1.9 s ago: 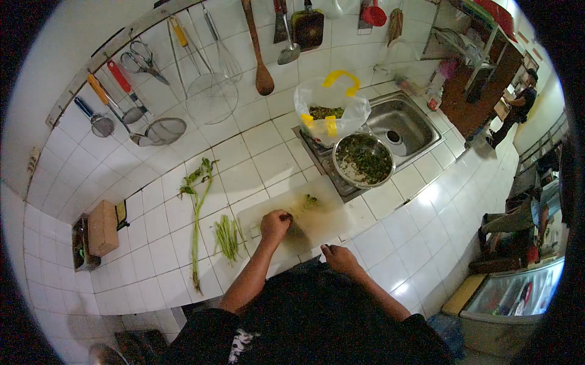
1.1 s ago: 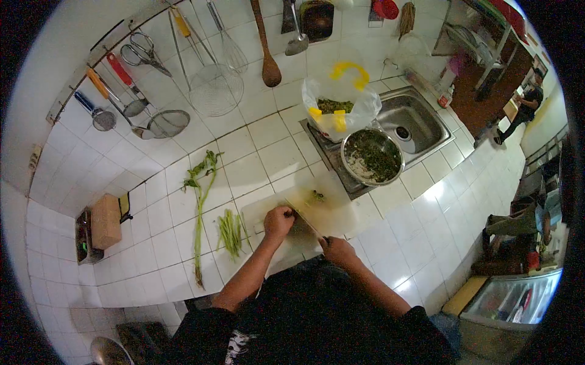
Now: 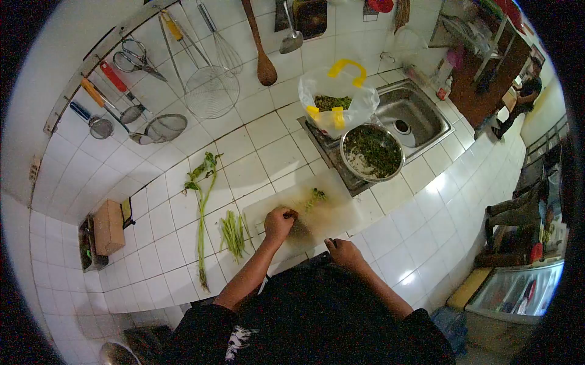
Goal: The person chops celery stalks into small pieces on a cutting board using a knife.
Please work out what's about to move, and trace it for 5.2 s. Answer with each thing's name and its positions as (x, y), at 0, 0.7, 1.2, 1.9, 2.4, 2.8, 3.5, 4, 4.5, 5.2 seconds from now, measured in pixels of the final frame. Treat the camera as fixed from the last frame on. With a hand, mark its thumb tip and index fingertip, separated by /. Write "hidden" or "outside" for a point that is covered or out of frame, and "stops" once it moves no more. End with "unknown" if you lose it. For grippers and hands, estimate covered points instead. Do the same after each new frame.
kitchen knife with black handle: (315, 229) (319, 225) (318, 230) (325, 216) (334, 212) (323, 209) (325, 208) (324, 221) (327, 221) (324, 225)
left hand: (293, 216)/(290, 212) (296, 214)/(293, 212) (297, 217)/(294, 211) (298, 222)/(293, 212) (310, 211)/(304, 192) (256, 229)/(250, 218) (300, 208)/(298, 207) stops
right hand: (326, 241)/(334, 250) (330, 235)/(336, 244) (331, 241)/(336, 249) (336, 228)/(341, 235) (344, 229)/(351, 231) (334, 227)/(345, 229) (341, 223)/(350, 229) (336, 231)/(343, 237) (339, 233)/(348, 239) (334, 238)/(340, 241)

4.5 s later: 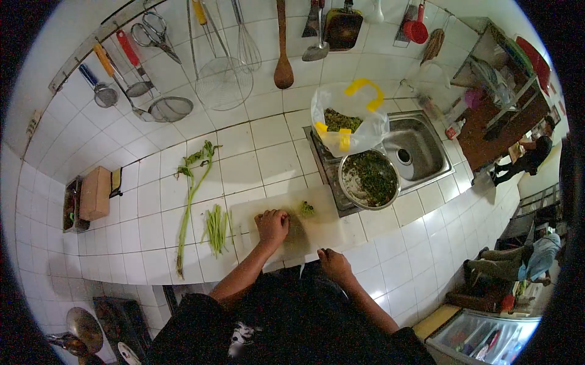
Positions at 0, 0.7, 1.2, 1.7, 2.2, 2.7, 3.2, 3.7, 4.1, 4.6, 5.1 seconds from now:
kitchen knife with black handle: (311, 236) (306, 240) (308, 240) (300, 236) (302, 238) (298, 238) (295, 234) (299, 239) stops
right hand: (320, 251)/(327, 258) (314, 255)/(319, 258) (318, 255)/(323, 259) (308, 250)/(315, 256) (309, 251)/(316, 258) (305, 251)/(311, 257) (303, 249)/(310, 253) (307, 252)/(314, 258) (304, 248)/(310, 254) (305, 255)/(312, 261) (305, 254)/(311, 260)

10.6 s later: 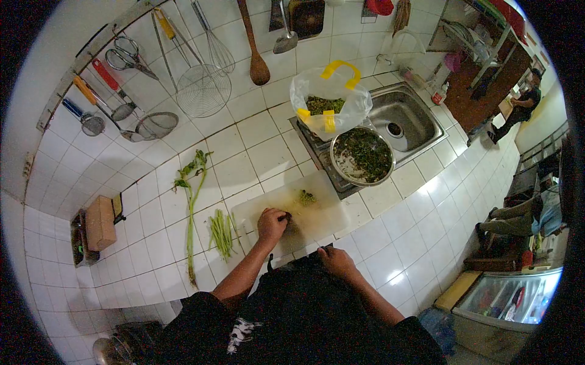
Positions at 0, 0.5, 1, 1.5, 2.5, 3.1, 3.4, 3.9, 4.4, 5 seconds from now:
kitchen knife with black handle: (310, 236) (310, 230) (307, 236) (306, 231) (316, 218) (327, 223) (328, 222) (319, 224) (305, 222) (298, 224)
left hand: (284, 219)/(283, 215) (286, 219)/(283, 215) (283, 220)/(282, 215) (284, 219)/(281, 215) (291, 219)/(281, 216) (309, 204)/(290, 192) (297, 195)/(283, 188) (260, 230)/(251, 228) (241, 230)/(232, 224) (230, 227)/(228, 226)
right hand: (320, 249)/(326, 255) (319, 243)/(327, 249) (317, 248)/(323, 254) (316, 243)/(324, 250) (327, 238)/(334, 242) (337, 245)/(344, 245) (342, 242)/(348, 242) (333, 235)/(340, 238) (317, 237)/(324, 240) (306, 241)/(315, 245)

